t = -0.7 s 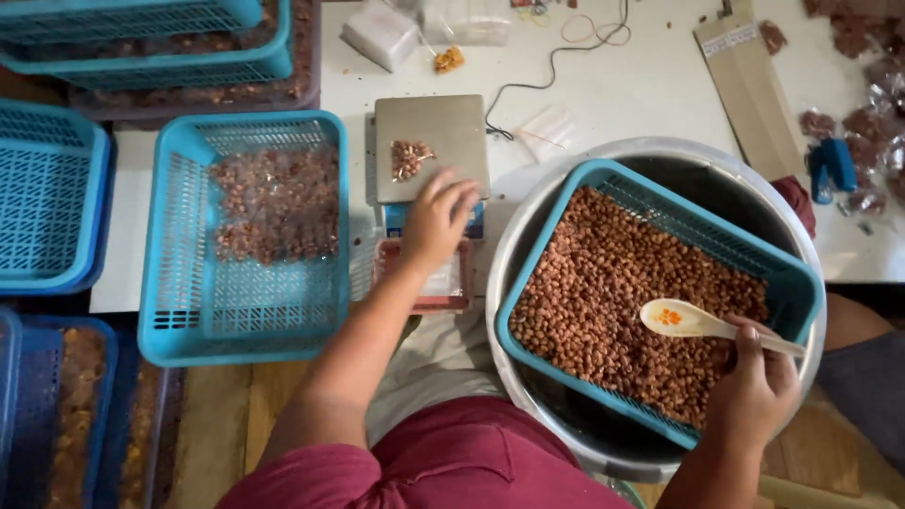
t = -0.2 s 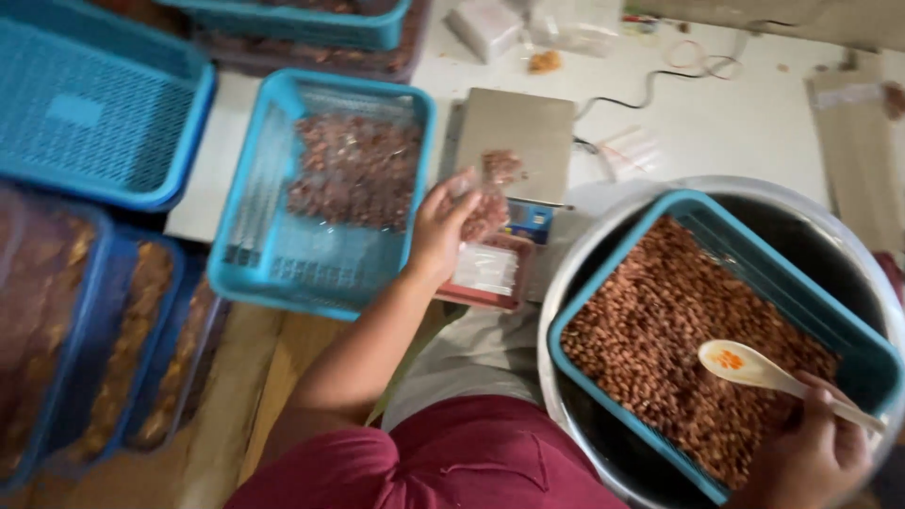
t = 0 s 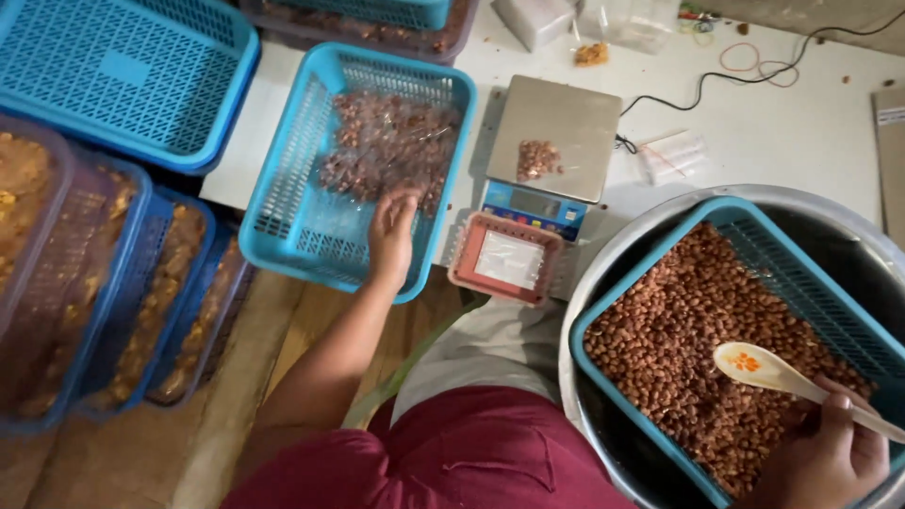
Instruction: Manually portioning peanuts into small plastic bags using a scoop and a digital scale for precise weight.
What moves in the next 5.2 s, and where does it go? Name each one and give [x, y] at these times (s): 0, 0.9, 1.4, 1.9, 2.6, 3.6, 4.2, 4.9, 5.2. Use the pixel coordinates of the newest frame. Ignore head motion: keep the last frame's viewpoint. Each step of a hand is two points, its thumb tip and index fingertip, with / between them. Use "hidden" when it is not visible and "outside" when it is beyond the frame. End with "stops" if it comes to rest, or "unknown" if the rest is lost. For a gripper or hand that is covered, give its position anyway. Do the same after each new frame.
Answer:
cream plastic spoon with orange flower: [792, 382] [748, 429] [767, 393] [783, 383] [810, 423] [823, 453] [725, 400] [783, 403] [798, 405]
small clear bag of peanuts: [537, 160] [537, 160] [537, 160] [537, 160] [552, 161] [647, 352] [556, 193] [677, 275] [677, 368]
small clear bag of peanuts: hidden [524, 262] [671, 302] [733, 361] [572, 127] [605, 145] stops
left hand: [418, 202]/[423, 197] [489, 281]/[502, 263] [619, 297]/[621, 299] [672, 383]/[685, 348] [574, 172]/[555, 133] [658, 340]/[679, 349] [575, 198]/[592, 192] [690, 289]/[698, 287] [658, 399]/[707, 365]
right hand: [840, 396]/[820, 385] [750, 430]/[735, 425] [804, 402]/[786, 397] [806, 404]/[783, 393] [851, 457]/[845, 439] [865, 484]/[856, 466] [755, 408]/[738, 407] [819, 420]/[803, 404] [842, 426]/[826, 407]

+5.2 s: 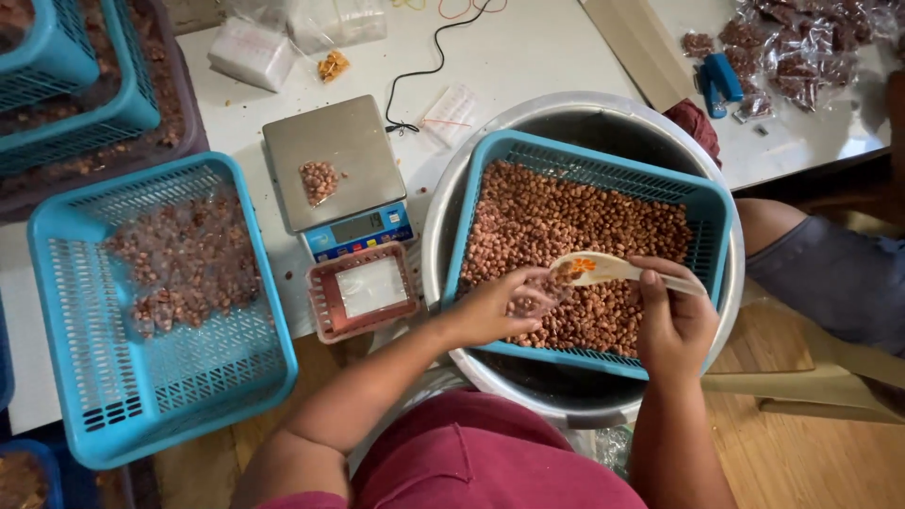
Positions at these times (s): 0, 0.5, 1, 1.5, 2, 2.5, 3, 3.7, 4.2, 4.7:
cream plastic spoon with orange flower: [619, 270] [657, 265] [658, 267] [630, 250] [657, 265] [590, 281] [607, 251] [633, 233] [609, 257] [580, 260]
small clear bag of peanuts: [537, 293] [466, 234] [320, 187] [245, 316] [254, 322] stops
small clear bag of peanuts: [320, 180] [320, 180] [291, 190] [241, 326] [251, 327] stops
small clear bag of peanuts: hidden hidden hidden hidden [383, 286] [382, 287] [511, 279] [542, 274] [349, 184] [342, 174]
left hand: [536, 328]/[554, 276] [467, 241]/[478, 231] [328, 182]/[324, 158] [213, 317]/[233, 301] [361, 311]/[374, 284] [368, 269]/[369, 275] [521, 292]/[524, 287] [550, 292]/[558, 258] [368, 187]/[363, 166] [377, 306]/[377, 289]
right hand: [652, 267]/[637, 258] [690, 261]/[679, 255] [685, 262]/[673, 255] [670, 247]/[656, 245] [677, 271]/[675, 268] [613, 268]/[602, 275] [634, 241]/[618, 240] [665, 225]/[646, 222] [620, 260]/[610, 260] [604, 250]/[589, 254]

